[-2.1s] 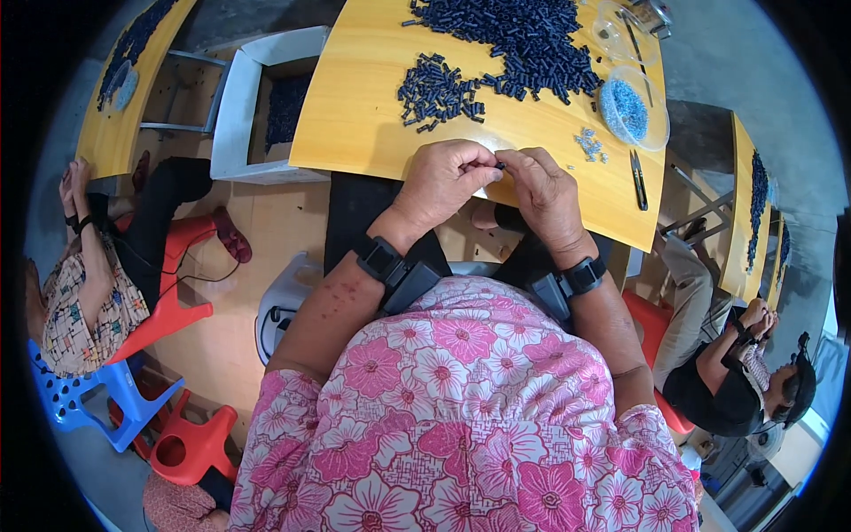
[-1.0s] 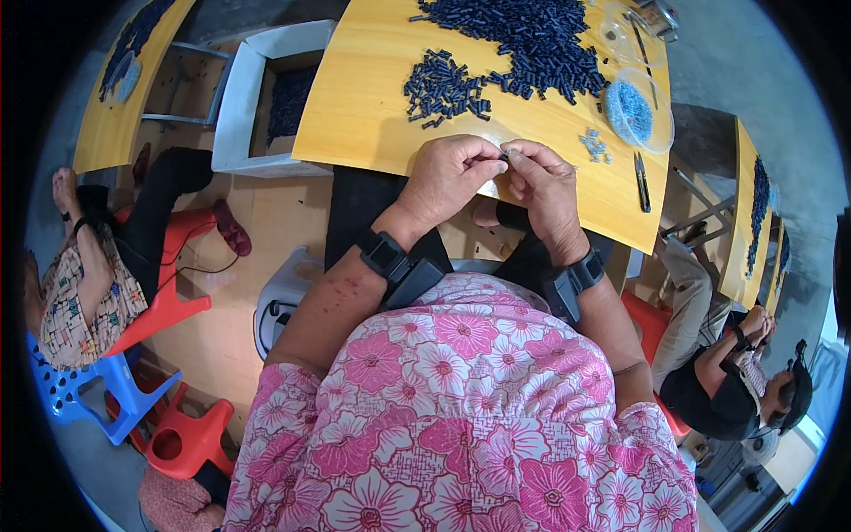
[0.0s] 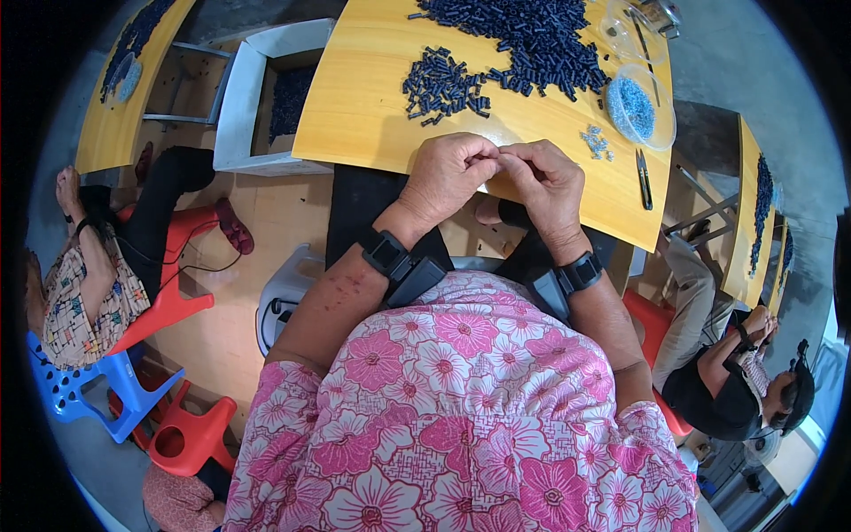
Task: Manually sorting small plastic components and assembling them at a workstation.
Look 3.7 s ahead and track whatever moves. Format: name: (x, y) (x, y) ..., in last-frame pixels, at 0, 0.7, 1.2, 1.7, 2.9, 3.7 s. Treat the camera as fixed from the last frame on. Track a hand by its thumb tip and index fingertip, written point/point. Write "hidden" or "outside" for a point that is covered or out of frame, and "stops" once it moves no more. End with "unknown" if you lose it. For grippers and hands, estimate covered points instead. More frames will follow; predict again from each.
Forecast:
right hand: (507, 161)/(504, 154) (519, 150)/(503, 152) (514, 160)/(505, 152) (507, 175)/(506, 149) (515, 152)/(509, 141) (502, 137)/(503, 128)

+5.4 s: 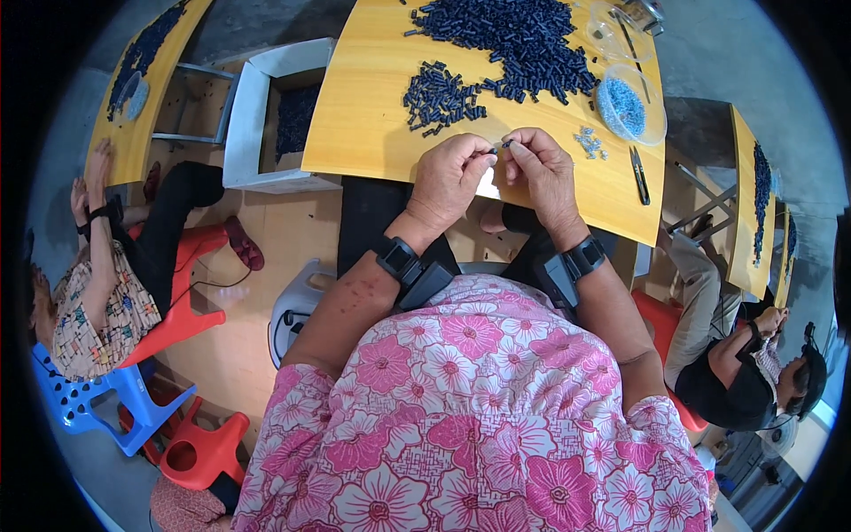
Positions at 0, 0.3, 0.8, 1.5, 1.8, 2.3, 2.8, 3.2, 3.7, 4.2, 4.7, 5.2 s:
right hand: (512, 147)/(505, 145) (508, 150)/(502, 148) (508, 151)/(502, 148) (502, 168)/(504, 146) (517, 156)/(503, 144) (512, 159)/(507, 145) (509, 161)/(504, 143) (505, 164)/(505, 143) (505, 177)/(503, 148) (504, 168)/(505, 145) (499, 171)/(496, 152) (504, 149)/(493, 144)

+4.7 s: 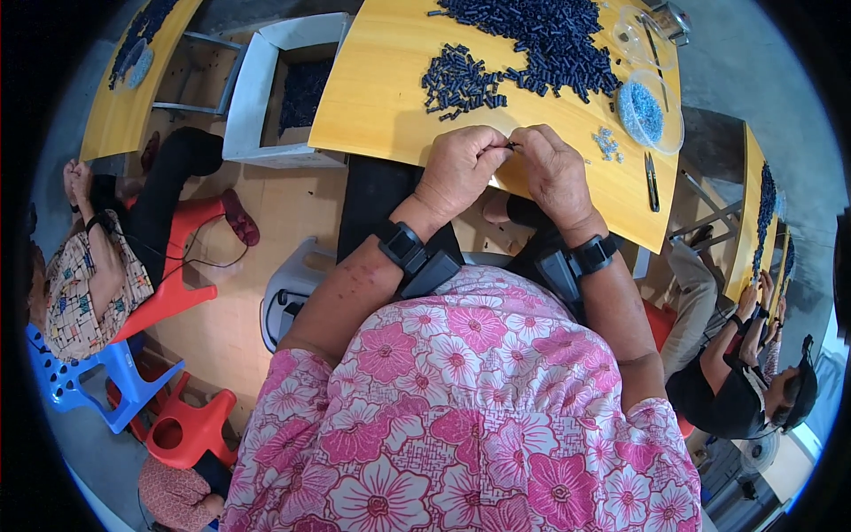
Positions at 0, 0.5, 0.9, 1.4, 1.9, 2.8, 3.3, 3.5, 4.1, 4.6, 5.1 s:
left hand: (504, 153)/(501, 149) (506, 152)/(506, 147) (505, 151)/(506, 151) (502, 151)/(503, 151) (504, 145)/(504, 140) (505, 146)/(507, 144) (504, 148)/(504, 142) (503, 145)/(504, 138) (502, 143)/(502, 140) (502, 143)/(502, 143) (497, 138)/(498, 141)
right hand: (515, 163)/(514, 144) (521, 141)/(511, 135) (524, 139)/(515, 132) (518, 155)/(509, 143) (531, 133)/(509, 149) (519, 134)/(503, 157) (520, 134)/(506, 155) (521, 130)/(504, 152) (526, 129)/(510, 136) (513, 130)/(502, 130) (511, 131)/(502, 131)

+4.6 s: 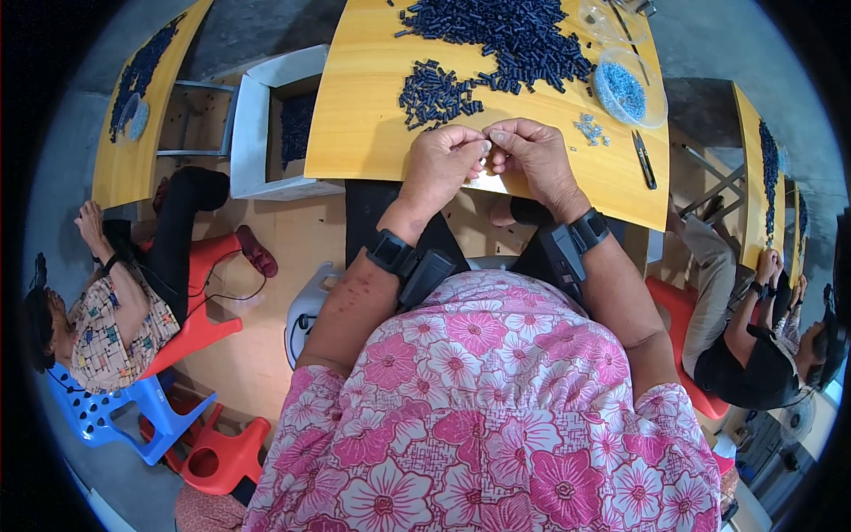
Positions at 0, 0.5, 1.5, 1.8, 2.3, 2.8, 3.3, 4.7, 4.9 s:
left hand: (485, 146)/(486, 146) (480, 142)/(483, 145) (480, 141)/(483, 140) (480, 141)/(483, 140) (482, 142)/(484, 142) (485, 144)/(485, 141) (484, 143)/(484, 141) (491, 152)/(492, 129) (501, 168)/(495, 134)
right hand: (494, 132)/(485, 134) (493, 133)/(484, 134) (495, 134)/(484, 127) (497, 131)/(485, 126) (495, 132)/(486, 133) (495, 132)/(489, 137) (498, 129)/(488, 135) (496, 146)/(480, 143) (494, 158)/(485, 145)

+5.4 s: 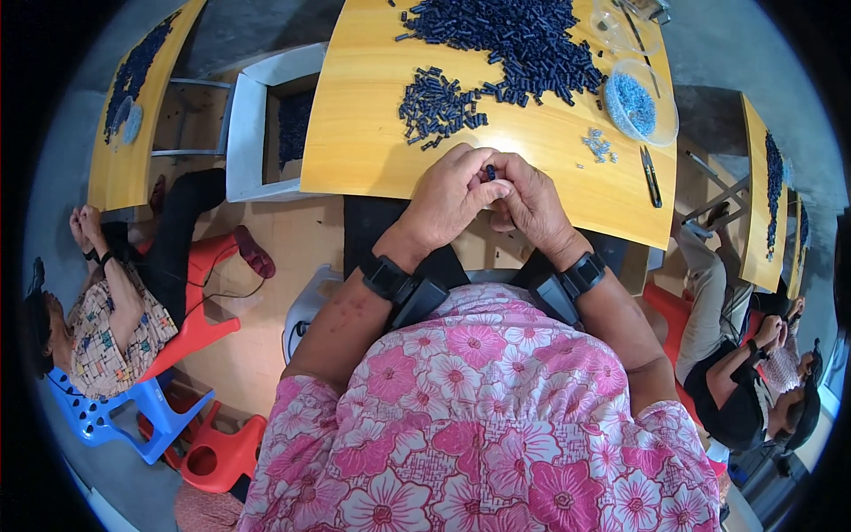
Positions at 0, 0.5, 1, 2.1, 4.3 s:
small dark blue plastic tube: (491, 172) (490, 173) (490, 174) hidden (537, 123)
left hand: (505, 187)/(495, 161) (505, 187)/(498, 163) (506, 190)/(496, 164) (480, 177)/(493, 153) (495, 188)/(498, 181)
right hand: (491, 183)/(486, 165) (491, 183)/(485, 166) (489, 187)/(487, 168) (670, 257)/(678, 247) (546, 136)/(547, 120)

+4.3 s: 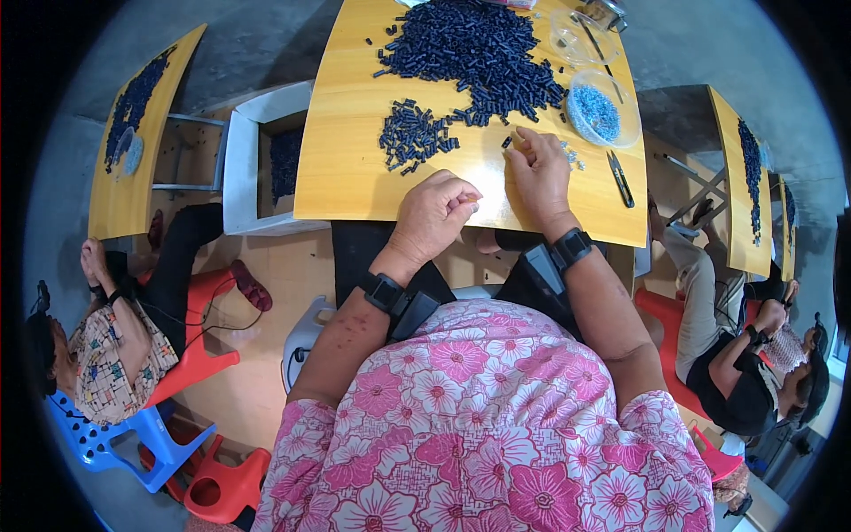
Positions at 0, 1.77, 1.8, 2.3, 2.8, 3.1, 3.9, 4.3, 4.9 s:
small dark blue plastic tube: (507, 142) (473, 174) (474, 175) (476, 178) (470, 180) (471, 181) (473, 187) stops
left hand: (472, 206)/(474, 200) (469, 182)/(468, 173) stops
right hand: (516, 153)/(516, 138) (477, 182)/(481, 172) (477, 182)/(481, 172) (478, 185)/(479, 178) (475, 187)/(470, 177) (479, 185)/(473, 176) (558, 188)/(559, 181) (555, 184)/(556, 177) (553, 182)/(555, 178)

